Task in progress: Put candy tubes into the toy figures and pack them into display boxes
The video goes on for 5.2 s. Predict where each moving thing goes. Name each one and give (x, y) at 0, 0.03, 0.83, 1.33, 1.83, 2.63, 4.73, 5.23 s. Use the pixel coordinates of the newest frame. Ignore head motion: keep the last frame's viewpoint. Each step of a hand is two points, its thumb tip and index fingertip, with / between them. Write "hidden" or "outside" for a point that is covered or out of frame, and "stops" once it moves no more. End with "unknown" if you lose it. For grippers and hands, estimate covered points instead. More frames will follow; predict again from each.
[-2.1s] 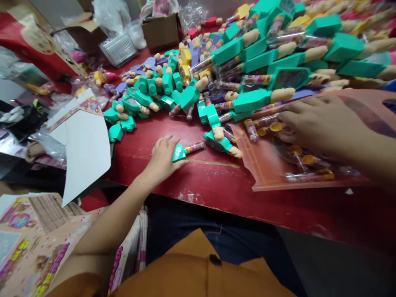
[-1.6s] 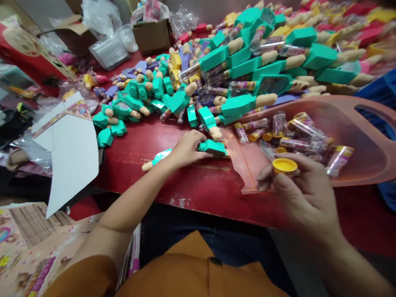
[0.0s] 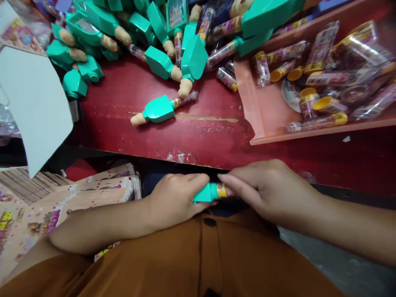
teal toy shovel: (204, 193) (205, 189) (205, 173) hidden hidden hidden hidden hidden
yellow-capped candy tube: (226, 191) (227, 186) (225, 175) outside hidden hidden hidden hidden
teal toy shovel: (90, 69) (90, 69) (90, 69) (84, 59) (74, 43) (175, 186) (205, 171) hidden
yellow-capped candy tube: hidden hidden hidden hidden hidden (275, 140) (218, 168) hidden
left hand: (211, 200)/(203, 191) (211, 197)/(203, 189) (207, 177)/(203, 169) (109, 66)/(85, 47) (82, 39)/(85, 50) (182, 213)/(181, 183) (202, 166)/(202, 161) (111, 5)/(107, 11)
right hand: (223, 180)/(236, 195) (223, 177)/(236, 193) (218, 180)/(231, 185) outside (325, 53)/(300, 60) (259, 152)/(248, 137) (213, 171)/(224, 180) outside/(295, 13)

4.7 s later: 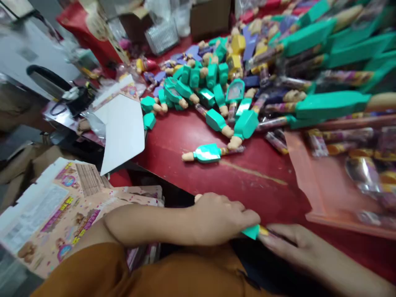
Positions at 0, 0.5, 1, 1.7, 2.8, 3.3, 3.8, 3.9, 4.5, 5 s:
teal toy shovel: (249, 230) outside outside hidden hidden hidden hidden hidden hidden hidden
yellow-capped candy tube: (268, 235) outside outside hidden hidden hidden hidden hidden hidden hidden
teal toy shovel: hidden hidden (177, 88) (275, 285) outside outside hidden hidden hidden hidden
yellow-capped candy tube: hidden hidden (364, 155) outside outside hidden hidden hidden hidden hidden
teal toy shovel: hidden hidden hidden hidden (182, 82) (211, 124) (284, 232) (279, 239) (258, 269) (259, 224)
yellow-capped candy tube: hidden hidden hidden hidden hidden hidden (345, 239) (332, 252) (284, 283) (276, 233)
left hand: (247, 223)/(246, 217) (199, 88)/(192, 87) (197, 111)/(177, 91) outside/(248, 293) (194, 88)/(184, 84) unknown
right hand: (260, 235)/(270, 251) (385, 120)/(363, 121) (354, 169)/(355, 174) outside (395, 93)/(377, 88) (388, 135)/outside (360, 256)/(375, 244) (333, 262)/(328, 244) (271, 280)/outside (269, 235)/(284, 254)

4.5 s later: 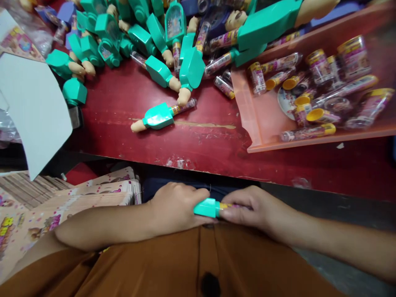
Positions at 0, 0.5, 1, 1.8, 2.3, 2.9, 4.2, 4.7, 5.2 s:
teal toy shovel: (207, 208) (198, 172) hidden hidden hidden hidden hidden hidden hidden
yellow-capped candy tube: (229, 208) (220, 174) hidden hidden hidden hidden hidden hidden hidden
teal toy shovel with candy tube: (159, 71) (159, 71) (156, 74) (151, 105) (122, 89) (129, 92) stops
teal toy shovel: hidden hidden hidden hidden hidden outside (211, 223) (205, 212) (203, 202)
yellow-capped candy tube: hidden hidden hidden (263, 109) (228, 165) (222, 161) (239, 227) (226, 216) (225, 204)
left hand: (215, 223)/(199, 206) (197, 163)/(199, 161) (156, 71)/(168, 65) (125, 67)/(141, 79) (118, 70)/(96, 64) (144, 2)/outside (215, 239)/(205, 222) (210, 229)/(201, 213) (204, 219)/(196, 201)
right hand: (219, 210)/(231, 224) (212, 178)/(227, 188) outside (267, 118)/(280, 105) (226, 167)/(223, 157) (224, 167)/(219, 153) (229, 233)/(236, 241) (224, 221)/(237, 216) (217, 213)/(228, 212)

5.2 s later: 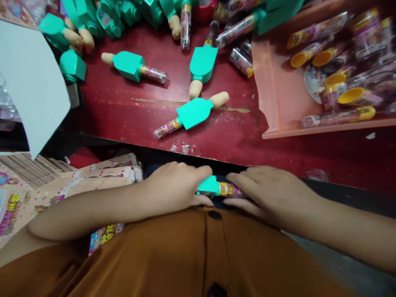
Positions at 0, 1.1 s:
teal toy shovel: (208, 187) (192, 115)
yellow-capped candy tube: (232, 191) (221, 115)
left hand: (208, 205)/(201, 186) (124, 81)/(132, 49)
right hand: (223, 199)/(234, 199) (221, 118)/(210, 119)

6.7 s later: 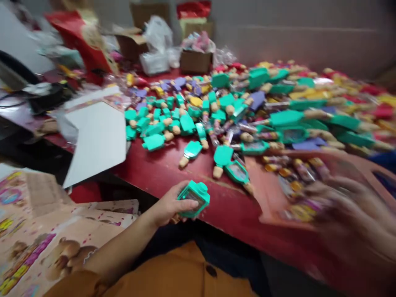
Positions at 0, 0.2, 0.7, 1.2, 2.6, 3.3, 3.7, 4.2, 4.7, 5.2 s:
teal toy shovel: (194, 200) (213, 223) (211, 242) (210, 266) (209, 120) (195, 162) stops
yellow-capped candy tube: hidden (248, 202) (240, 228) (233, 275) (227, 116) (208, 149) stops
teal toy shovel: (192, 150) (192, 150) (192, 150) (192, 150) (192, 150) (211, 217) (210, 282) (209, 284) (210, 250) (233, 121)
yellow-capped candy tube: hidden hidden hidden hidden (276, 166) (240, 217) (238, 276) (233, 273) (231, 252) (214, 115)
teal toy shovel: (153, 143) (153, 143) (153, 143) (153, 143) (153, 143) (153, 143) (153, 143) (153, 143) (153, 143) (161, 139)
left hand: (197, 200)/(197, 191) (223, 231)/(216, 216) (219, 258)/(218, 242) (220, 291)/(206, 271) (210, 136)/(209, 118) (218, 235)/(212, 221) outside/(215, 296) outside/(210, 292) (208, 264)/(208, 247) (162, 145)/(161, 136)

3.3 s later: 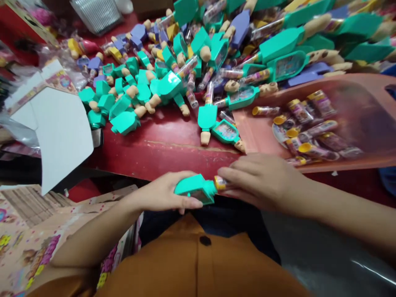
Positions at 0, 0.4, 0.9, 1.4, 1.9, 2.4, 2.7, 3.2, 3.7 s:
teal toy shovel: (196, 190) (201, 251) (203, 250) (200, 220) (206, 66) (206, 66) (206, 66) hidden hidden
yellow-capped candy tube: (224, 183) (222, 250) (220, 243) (220, 219) (183, 67) (183, 67) (183, 67) hidden hidden
teal toy shovel: (125, 122) (125, 122) (125, 122) (125, 122) (131, 119) (180, 211) (201, 212) (207, 247) (203, 233)
yellow-capped candy tube: (266, 111) (266, 111) (266, 111) (266, 111) (265, 109) (260, 134) (235, 206) (236, 249) (224, 233)
left hand: (203, 207)/(199, 193) (215, 283)/(210, 258) (209, 266)/(207, 252) (203, 230)/(202, 215) (133, 125)/(128, 114) (182, 218)/(185, 203) (209, 232)/(205, 212) (208, 260)/(204, 245) (203, 244)/(198, 229)
right hand: (227, 189)/(224, 181) (229, 259)/(232, 250) (221, 258)/(232, 263) (213, 222)/(229, 228) (253, 106)/(249, 108) (250, 134)/(253, 139) (236, 211)/(228, 201) (221, 252)/(234, 262) (216, 239)/(231, 238)

